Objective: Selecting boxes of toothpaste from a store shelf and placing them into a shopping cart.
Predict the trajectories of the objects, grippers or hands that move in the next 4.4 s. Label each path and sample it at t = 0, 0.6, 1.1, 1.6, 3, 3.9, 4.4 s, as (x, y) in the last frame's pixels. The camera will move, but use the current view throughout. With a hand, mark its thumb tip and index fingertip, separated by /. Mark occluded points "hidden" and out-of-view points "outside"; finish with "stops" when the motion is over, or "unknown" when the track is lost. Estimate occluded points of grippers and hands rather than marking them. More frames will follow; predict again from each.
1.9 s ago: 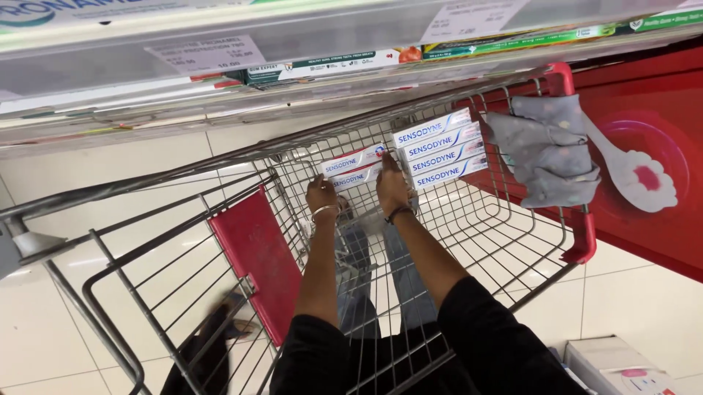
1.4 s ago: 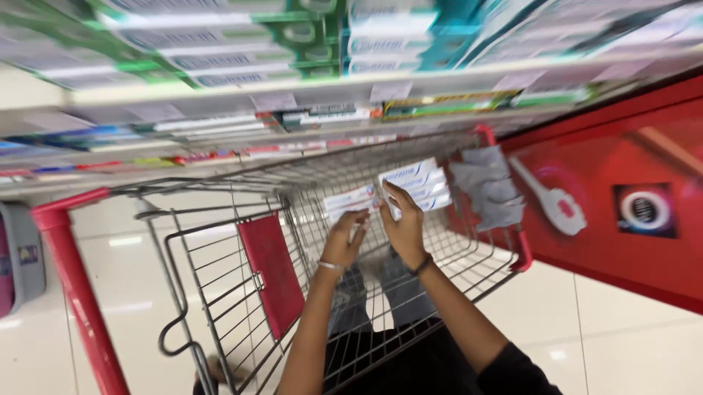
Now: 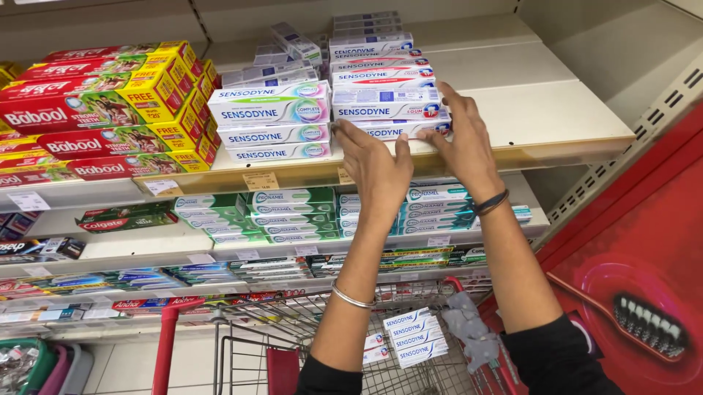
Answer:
white and red Sensodyne toothpaste boxes: (390, 114) (404, 117) (372, 267) (354, 382) hidden (366, 363) (366, 363)
white and red Sensodyne toothpaste boxes: (383, 78) (383, 78) hidden hidden hidden (385, 108) (408, 133)
left hand: (404, 137)/(340, 121) (387, 141)/(347, 114) (341, 308)/(321, 284) outside/(327, 386) (366, 295)/(368, 285) (382, 136)/(337, 116) (386, 156)/(341, 125)
right hand: (420, 134)/(443, 83) (432, 135)/(458, 99) (424, 278)/(435, 257) (383, 383)/(380, 371) (398, 304)/(399, 285) (408, 133)/(417, 78) (443, 133)/(444, 103)

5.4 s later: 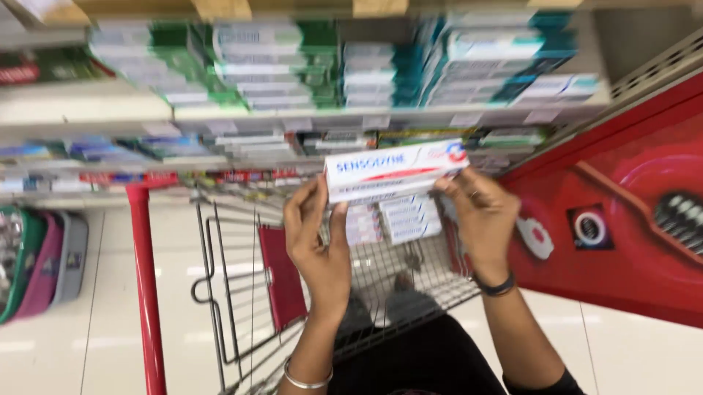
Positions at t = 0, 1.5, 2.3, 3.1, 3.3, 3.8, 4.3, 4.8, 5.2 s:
white and red Sensodyne toothpaste boxes: (395, 171) (349, 212) stops
white and red Sensodyne toothpaste boxes: hidden hidden outside outside outside outside outside outside (432, 118)
left hand: (345, 205)/(325, 176) (359, 213)/(356, 200) outside (403, 2)/outside (403, 2)/outside (403, 2)/outside outside outside (375, 219)/(331, 151)
right hand: (441, 183)/(448, 164) (371, 204)/(377, 185) outside outside outside outside outside outside (513, 135)/(528, 101)

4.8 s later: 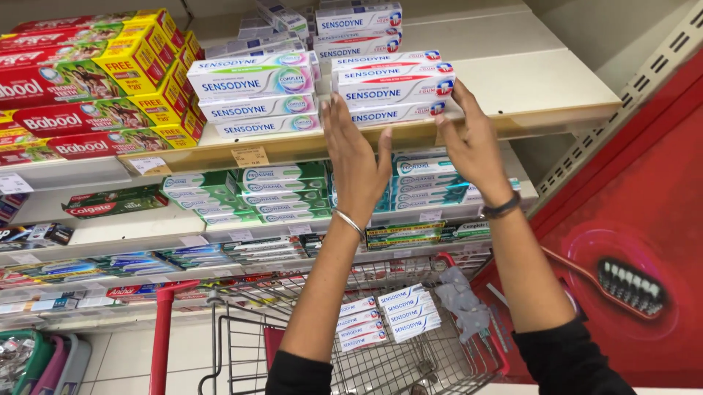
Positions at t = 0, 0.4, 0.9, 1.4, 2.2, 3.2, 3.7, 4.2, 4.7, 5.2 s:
white and red Sensodyne toothpaste boxes: (395, 87) (404, 209) (361, 354) (363, 340) (363, 341) (363, 341) (363, 341) (363, 341) hidden hidden
white Sensodyne toothpaste box: (397, 113) (397, 113) (397, 113) (397, 113) (397, 113) (371, 288) (363, 351) (363, 347) (360, 347) (352, 347)
left hand: (387, 130)/(336, 96) (371, 280)/(337, 236) (330, 362)/(332, 357) (342, 346)/(337, 342) (370, 203)/(352, 178) (339, 314)/(329, 296) (340, 370)/(337, 360) (345, 364)/(337, 352) (350, 282)/(349, 268) (372, 112)/(332, 78)
right hand: (436, 115)/(449, 74) (459, 216)/(463, 194) (391, 350)/(389, 338) (380, 345)/(383, 324) (425, 203)/(431, 183) (404, 294)/(411, 278) (388, 352)/(388, 337) (383, 357)/(388, 331) (387, 283)/(386, 270) (425, 86)/(454, 55)

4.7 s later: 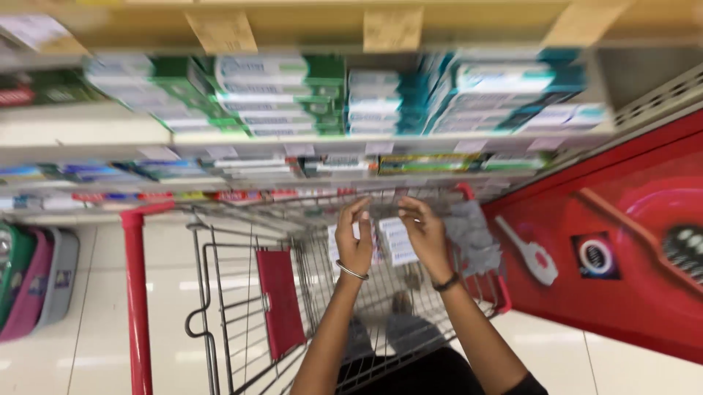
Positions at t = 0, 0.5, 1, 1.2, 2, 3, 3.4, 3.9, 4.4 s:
white Sensodyne toothpaste box: (366, 276) (379, 312) (379, 312) (379, 312) hidden hidden hidden hidden hidden
white and red Sensodyne toothpaste boxes: outside outside outside outside (353, 263) (351, 247) stops
left hand: (365, 215)/(365, 199) outside outside (428, 13)/outside (329, 278)/(326, 267) (369, 231)/(372, 217) (424, 97)/(425, 52) (422, 54)/outside (425, 61)/(425, 4)
right hand: (403, 215)/(404, 200) outside outside outside (377, 258)/(381, 253) (394, 223)/(393, 210) (500, 82)/(499, 63) outside outside

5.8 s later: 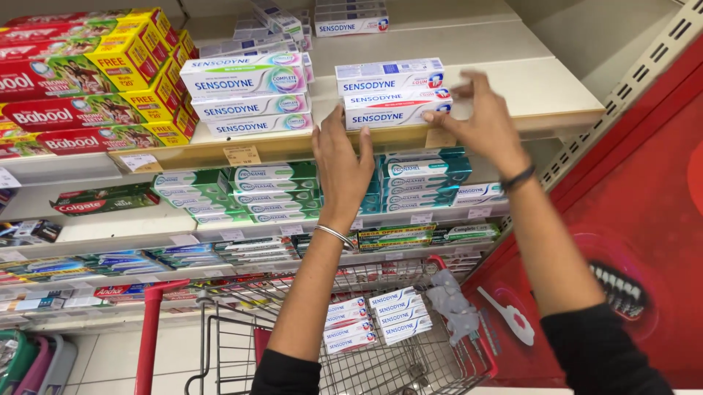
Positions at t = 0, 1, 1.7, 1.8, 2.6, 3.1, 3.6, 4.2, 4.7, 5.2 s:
white Sensodyne toothpaste box: (398, 111) (353, 351) (354, 338) (352, 333) (358, 327) (358, 327) hidden hidden hidden hidden
white Sensodyne toothpaste box: (390, 77) hidden hidden hidden (392, 67) (403, 76) (384, 177) (349, 344) (348, 344) (348, 334)
left hand: (367, 128)/(338, 102) (325, 366)/(320, 350) (340, 349)/(330, 335) (338, 338)/(329, 325) (367, 94)/(328, 75) (355, 100)/(347, 80) (331, 213)/(325, 189) (328, 367)/(325, 358) (334, 363)/(324, 353) (342, 300)/(341, 288)
right hand: (422, 129)/(463, 68) (382, 346)/(384, 340) (378, 341)/(377, 328) (377, 333)/(378, 320) (430, 87)/(462, 54) (436, 90)/(449, 74) (444, 181)/(449, 163) (375, 343)/(375, 332) (373, 350)/(375, 338) (369, 302)/(374, 287)

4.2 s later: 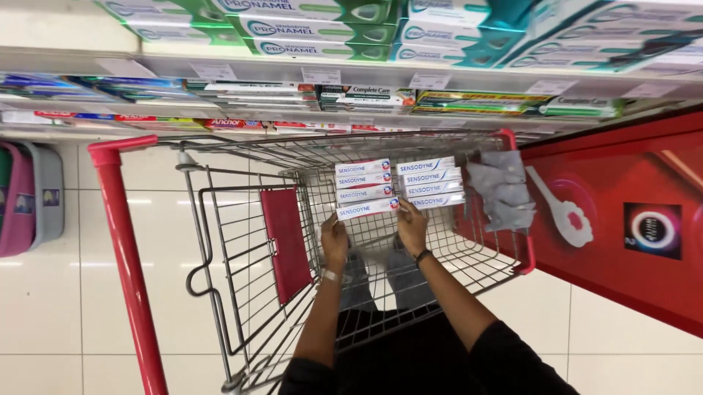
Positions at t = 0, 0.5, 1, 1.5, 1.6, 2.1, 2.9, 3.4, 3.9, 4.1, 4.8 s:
white Sensodyne toothpaste box: (367, 207) (362, 199) (379, 220) (449, 310) (449, 310) hidden hidden hidden hidden hidden hidden
white Sensodyne toothpaste box: hidden hidden hidden hidden hidden (600, 115) (369, 188) (375, 190) (375, 190) (375, 190) hidden
left hand: (340, 222)/(337, 212) (344, 215)/(335, 202) (380, 183)/(381, 166) unknown
right hand: (397, 211)/(399, 198) (389, 209)/(392, 196) (412, 184)/(421, 165) unknown

